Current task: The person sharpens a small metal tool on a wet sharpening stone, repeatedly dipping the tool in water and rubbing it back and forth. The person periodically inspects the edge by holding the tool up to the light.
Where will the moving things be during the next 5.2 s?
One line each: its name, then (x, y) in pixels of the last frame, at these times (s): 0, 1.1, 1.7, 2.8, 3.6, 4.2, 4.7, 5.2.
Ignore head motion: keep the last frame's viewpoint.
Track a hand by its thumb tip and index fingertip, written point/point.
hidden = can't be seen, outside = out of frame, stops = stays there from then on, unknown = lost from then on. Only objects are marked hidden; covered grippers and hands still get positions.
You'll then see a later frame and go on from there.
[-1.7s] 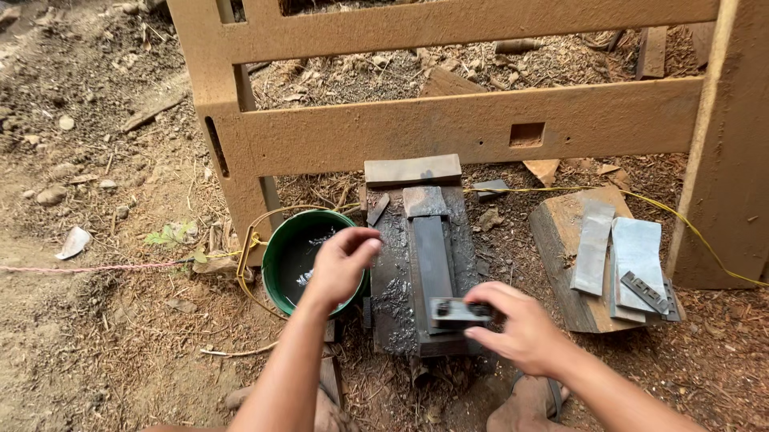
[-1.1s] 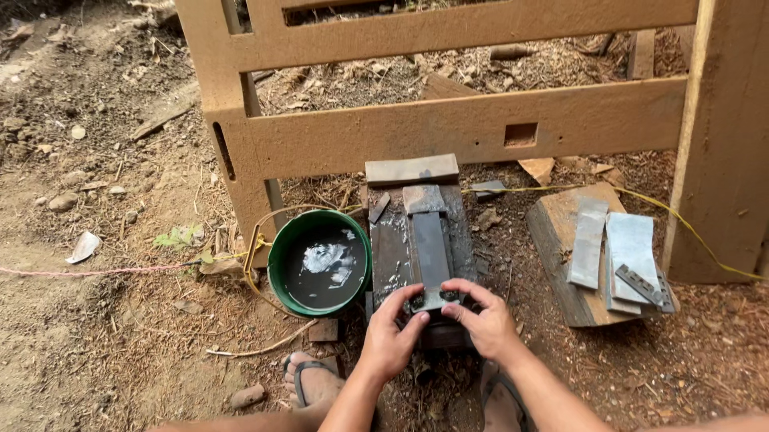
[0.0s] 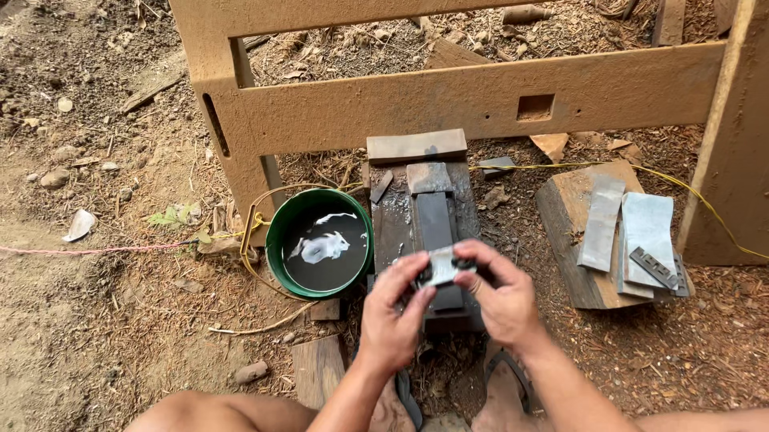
metal blade in a sharpening jig with black knobs: (442, 266) (354, 220) (350, 189) (348, 187) (342, 191) (347, 197) stops
long dark gray sharpening stone: (437, 244) (437, 244) (437, 244) (447, 249) (448, 258) (462, 288) (466, 285) (467, 282)
left hand: (433, 290)/(428, 257) (350, 240)/(334, 228) (352, 211)/(334, 199) (356, 209)/(336, 196) (349, 213)/(332, 197) (350, 218)/(332, 207) stops
right hand: (461, 284)/(458, 256) (476, 238)/(480, 233) (446, 188)/(449, 188) (446, 250)/(489, 231) (459, 253)/(466, 259) (498, 286)/(469, 264) (475, 274)/(505, 269) (469, 282)/(481, 293)

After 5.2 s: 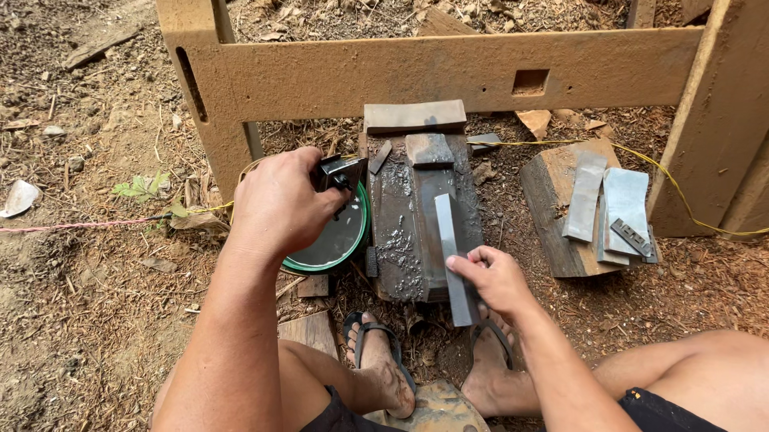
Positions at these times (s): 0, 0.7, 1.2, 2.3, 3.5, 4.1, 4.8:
long dark gray sharpening stone: (453, 259) (456, 224) (443, 219) stops
right hand: (452, 261)/(462, 272) (448, 231)/(477, 238) (426, 227)/(462, 221) (471, 207)/(470, 206) (436, 163)/(435, 162) (442, 172)/(441, 166) (443, 173)/(448, 173)

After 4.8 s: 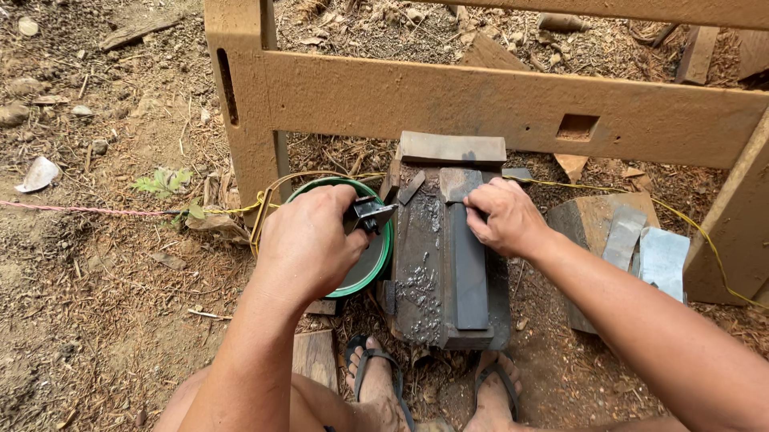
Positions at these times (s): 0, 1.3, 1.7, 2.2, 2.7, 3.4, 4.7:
metal blade in a sharpening jig with black knobs: (371, 212) (306, 214) (460, 278) (467, 278) (463, 300) (455, 259) (451, 318)
left hand: (361, 236)/(348, 214) (322, 232)/(302, 214) (460, 266)/(452, 238) (461, 277)/(430, 262) (450, 317)/(447, 286) (443, 289)/(440, 263) (446, 323)/(437, 297)
right hand: (472, 210)/(478, 210) (331, 202)/(347, 224) (443, 236)/(434, 247) (475, 312)/(488, 278) (469, 317)/(472, 281) (466, 281)/(467, 258) (463, 311)/(454, 290)

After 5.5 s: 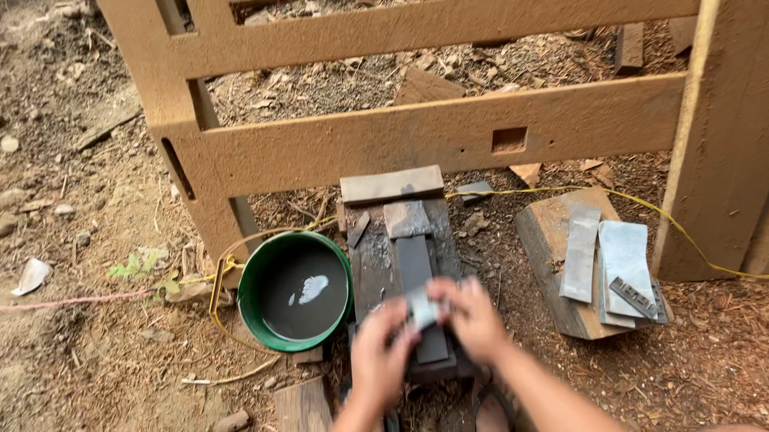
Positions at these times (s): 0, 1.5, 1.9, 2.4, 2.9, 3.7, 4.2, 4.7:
metal blade in a sharpening jig with black knobs: (423, 308) (421, 301) (416, 281) (412, 272) (429, 344) (430, 346) (417, 266) (416, 286)
left hand: (412, 328)/(401, 304) (414, 324)/(400, 302) (408, 308)/(395, 288) (407, 301)/(396, 282) (419, 339)/(406, 315) (421, 349)/(408, 325) (411, 298)/(398, 277) (409, 311)/(398, 291)
right hand: (439, 305)/(428, 286) (442, 301)/(429, 284) (436, 289)/(423, 275) (437, 283)/(428, 261) (441, 316)/(431, 297) (445, 331)/(434, 311) (441, 285)/(428, 268) (438, 291)/(430, 272)

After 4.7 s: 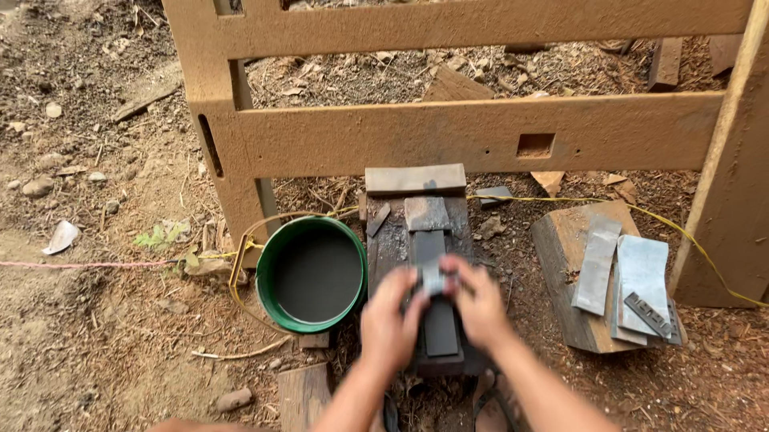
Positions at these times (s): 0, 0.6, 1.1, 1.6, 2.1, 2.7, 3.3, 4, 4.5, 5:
metal blade in a sharpening jig with black knobs: (431, 280) (430, 281) (427, 255) (435, 331) (435, 308) (432, 298) (430, 267) (433, 321) (427, 246) (427, 296)
left hand: (423, 302)/(414, 282) (421, 300)/(411, 281) (419, 289)/(408, 273) (428, 339)/(416, 317) (429, 321)/(417, 299) (424, 320)/(417, 298) (421, 295)/(411, 277) (424, 334)/(413, 310) (417, 288)/(408, 268) (419, 315)/(412, 292)
right hand: (452, 287)/(446, 268) (447, 283)/(438, 267) (451, 272)/(443, 254) (451, 327)/(443, 302) (447, 303)/(438, 287) (456, 309)/(444, 283) (451, 275)/(438, 260) (446, 315)/(435, 300) (449, 277)/(441, 260) (448, 301)/(441, 282)

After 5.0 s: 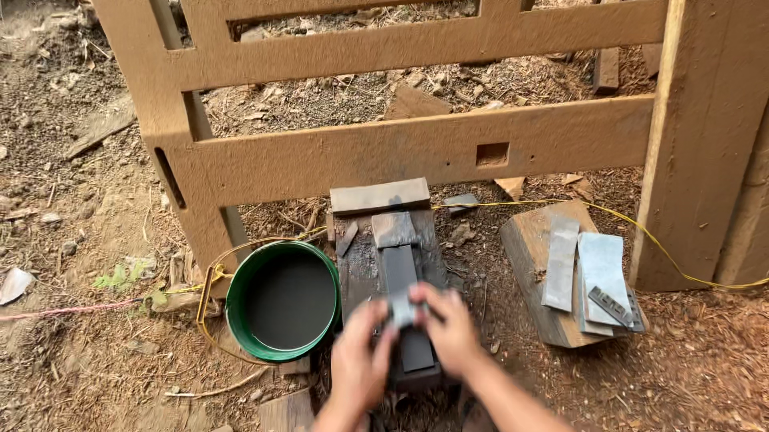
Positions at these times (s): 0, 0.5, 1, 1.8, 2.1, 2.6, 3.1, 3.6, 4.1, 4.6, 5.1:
metal blade in a sharpening jig with black knobs: (401, 311) (413, 354) (401, 285) (399, 275) (412, 348) (401, 274) (396, 287) (405, 350) (396, 298) (391, 270) (400, 335)
left hand: (394, 331)/(385, 309) (397, 342)/(387, 318) (392, 309)/(382, 292) (391, 300)/(384, 285) (399, 343)/(391, 323) (394, 302)/(384, 285) (387, 312)/(380, 295) (391, 338)/(382, 319) (385, 319)/(376, 300) (384, 309)/(374, 292) (392, 345)/(381, 325)
right hand: (423, 313)/(415, 295) (419, 332)/(415, 312) (419, 297)/(414, 279) (421, 293)/(415, 275) (421, 335)/(418, 315) (422, 289)/(416, 274) (419, 297)/(412, 278) (414, 326)/(408, 307) (417, 305)/(406, 289) (409, 291)/(404, 275) (416, 328)/(409, 309)

